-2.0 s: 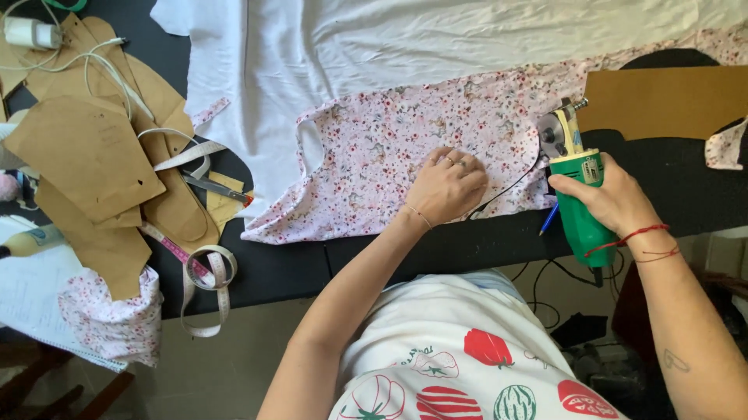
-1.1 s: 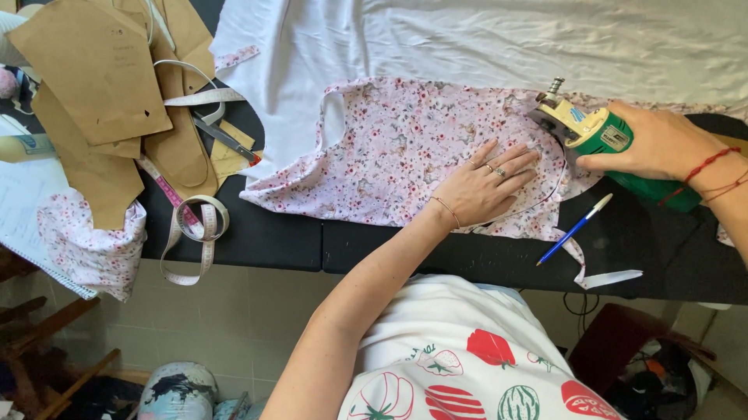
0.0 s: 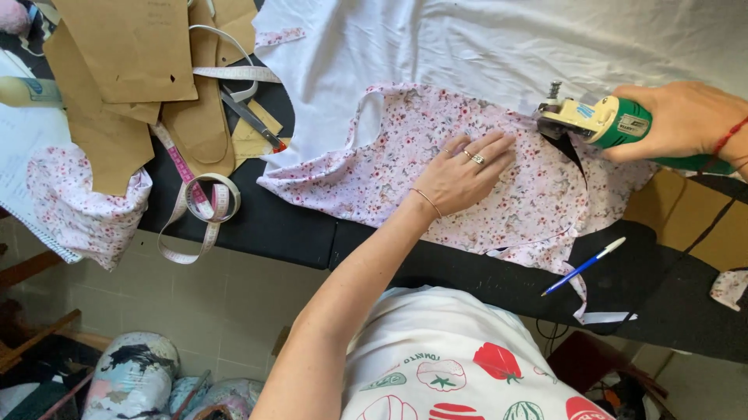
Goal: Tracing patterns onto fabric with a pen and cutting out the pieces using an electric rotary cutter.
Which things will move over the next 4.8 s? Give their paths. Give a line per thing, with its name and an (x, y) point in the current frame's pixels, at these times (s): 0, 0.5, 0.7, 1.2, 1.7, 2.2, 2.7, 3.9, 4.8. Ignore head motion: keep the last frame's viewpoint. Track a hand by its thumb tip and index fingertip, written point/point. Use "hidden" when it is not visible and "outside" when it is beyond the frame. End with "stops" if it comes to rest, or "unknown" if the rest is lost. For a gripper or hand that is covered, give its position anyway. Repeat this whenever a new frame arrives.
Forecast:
green electric rotary cutter: (625, 124) (578, 113) (556, 107) (540, 77) (511, 71) (486, 87) (462, 83) (541, 283) (490, 256)
left hand: (495, 171)/(516, 150) (495, 166)/(512, 151) (495, 166)/(511, 151) (490, 165)/(502, 147) (489, 162)/(500, 146) (490, 163)/(503, 145) (448, 161)/(449, 157) (351, 211)/(340, 188) (339, 212)/(332, 191)
right hand: (607, 160)/(619, 121) (561, 145)/(575, 105) (541, 141)/(551, 89) (539, 115)/(540, 73) (525, 107)/(504, 58) (482, 127)/(478, 66) (453, 124)/(461, 64) (537, 311)/(549, 270) (488, 286)/(497, 244)

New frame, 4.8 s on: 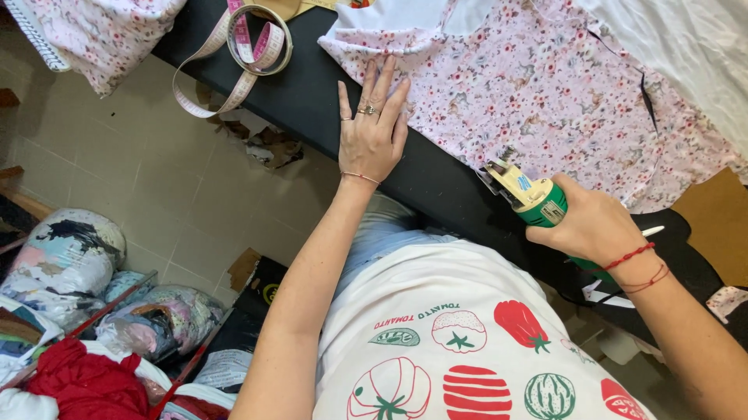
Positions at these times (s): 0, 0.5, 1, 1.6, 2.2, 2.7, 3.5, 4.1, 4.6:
green electric rotary cutter: (542, 205) (521, 204) (496, 217) (507, 181) (475, 187) (412, 182) (401, 164) (395, 129) (447, 101)
left hand: (406, 108)/(410, 79) (405, 110)/(416, 92) (416, 156)/(433, 147) (413, 149)/(426, 148) (383, 81)/(389, 82) (392, 83)/(408, 54) (417, 43)/(431, 40) (407, 50)/(438, 34) (410, 57)/(439, 39)
right hand: (533, 234)/(552, 196) (508, 230)/(529, 199) (466, 229)/(507, 206) (485, 200)/(516, 173) (450, 201)/(482, 184) (379, 162)/(429, 177) (373, 133)/(413, 165) (381, 82)/(407, 141) (424, 67)/(452, 101)

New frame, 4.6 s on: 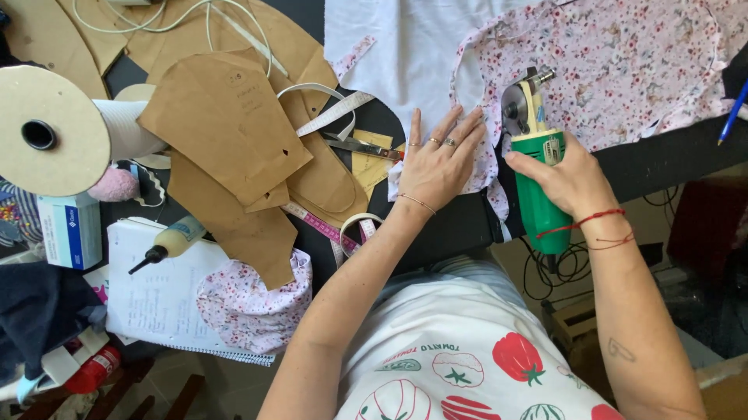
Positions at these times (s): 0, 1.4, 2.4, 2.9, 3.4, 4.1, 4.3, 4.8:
green electric rotary cutter: (538, 157) (514, 110) outside outside outside stops
blue pen with white cap: (734, 113) (734, 113) (734, 113) (734, 113) outside outside outside outside
roll of masking tape: (361, 232) (361, 232) (361, 232) (361, 232) (361, 232) (386, 243) (489, 252) (738, 244)
floral fabric garment piece: (608, 72) (608, 72) (638, 72) (713, 64) (703, 56) stops
left hand: (472, 152)/(485, 126) (447, 155)/(464, 125) (541, 135)/(518, 125) (711, 84)/(688, 86) outside (433, 267)/(428, 277) (580, 317)/(566, 308) outside
right hand: (506, 159)/(533, 149) (472, 97)/(518, 101) outside outside outside (725, 79)/outside outside outside

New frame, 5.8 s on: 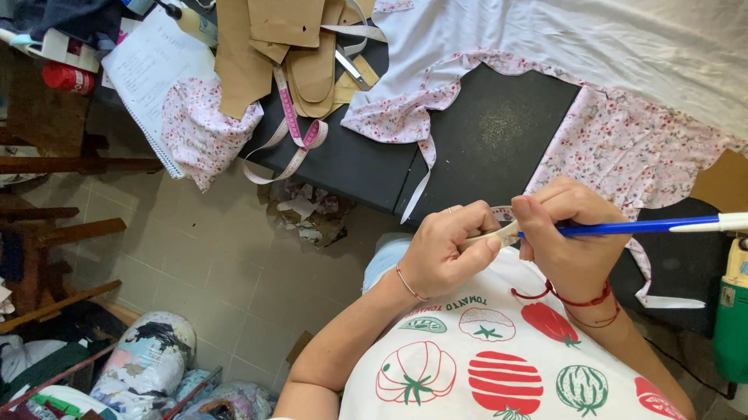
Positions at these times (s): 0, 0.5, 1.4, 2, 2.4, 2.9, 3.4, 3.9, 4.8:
blue pen with white cap: (640, 228) (559, 269) outside outside outside outside (686, 291) (617, 189) (579, 197)
roll of masking tape: (496, 229) (481, 262) outside outside outside outside (425, 259) (450, 159) (450, 159)
floral fabric garment piece: (610, 146) (610, 146) (610, 146) (610, 146) (610, 146) (610, 146) (610, 146) (610, 146) (414, 176)
left hand: (494, 239)/(481, 246) (474, 276)/(472, 275) outside outside outside outside (456, 289)/(448, 277) (506, 172)/(523, 155) (394, 166)/(404, 139)
right hand: (521, 197)/(530, 230) (498, 218)/(511, 255) outside outside outside outside (631, 227)/(631, 230) (601, 178)/(616, 167) (571, 181)/(574, 183)

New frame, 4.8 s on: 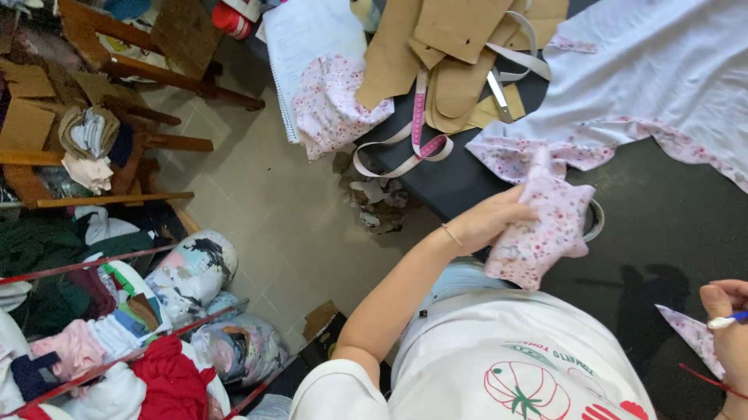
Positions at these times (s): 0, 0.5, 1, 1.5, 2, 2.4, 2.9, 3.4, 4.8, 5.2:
blue pen with white cap: (729, 320) (709, 283) outside outside outside stops
floral fabric garment piece: (541, 224) (287, 44) (297, 64) stops
large white-backed floral fabric sheet: (660, 76) (660, 76) (660, 76) (660, 76) outside outside outside outside outside outside
floral fabric scrap strip: hidden hidden outside outside outside outside (695, 272) (704, 278) (702, 281) (657, 273)
left hand: (538, 215)/(548, 186) (293, 73)/(283, 69) (604, 142)/(614, 133) outside outside outside (666, 254)/(648, 255) outside outside (703, 283)/(695, 266)
right hand: (708, 288)/(710, 291) (680, 252)/(684, 251) outside outside outside outside outside outside outside outside

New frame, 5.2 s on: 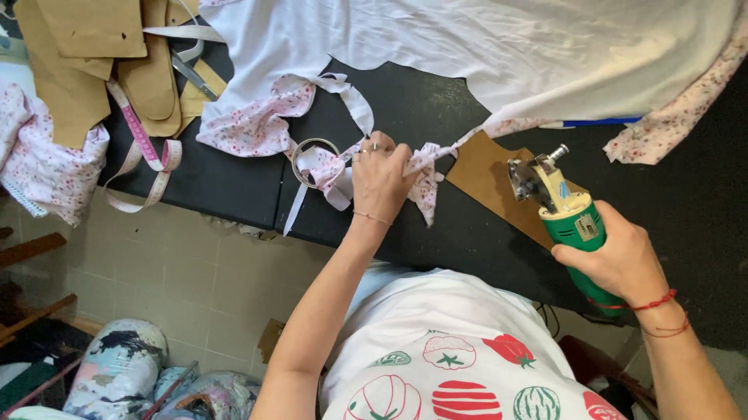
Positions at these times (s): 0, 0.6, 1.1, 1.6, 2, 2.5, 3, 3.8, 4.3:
green electric rotary cutter: (570, 225) (510, 227) (498, 225) (444, 193) (447, 204) (418, 193) (403, 230) (372, 253) (443, 267)
large white-backed floral fabric sheet: (503, 41) (490, 59) (441, 54) (286, 41) stops
floral fabric scrap strip: (409, 173) (382, 206) (376, 219) (271, 171) (291, 134) (229, 218) (113, 345) (173, 253) (172, 221)
left hand: (420, 169)/(399, 160) (382, 206)/(390, 214) (370, 221)/(380, 231) (265, 149)/(248, 138) (296, 109)/(290, 102) (220, 234)/(214, 232) (77, 359)/(90, 367) (139, 249)/(139, 254) (210, 248)/(204, 241)
right hand: (558, 252)/(580, 229) (496, 254)/(515, 221) (475, 254)/(500, 230) (413, 220)/(434, 202) (410, 231)/(430, 212) (391, 228)/(404, 201) (372, 265)/(386, 240) (341, 280)/(360, 263) (409, 285)/(432, 274)

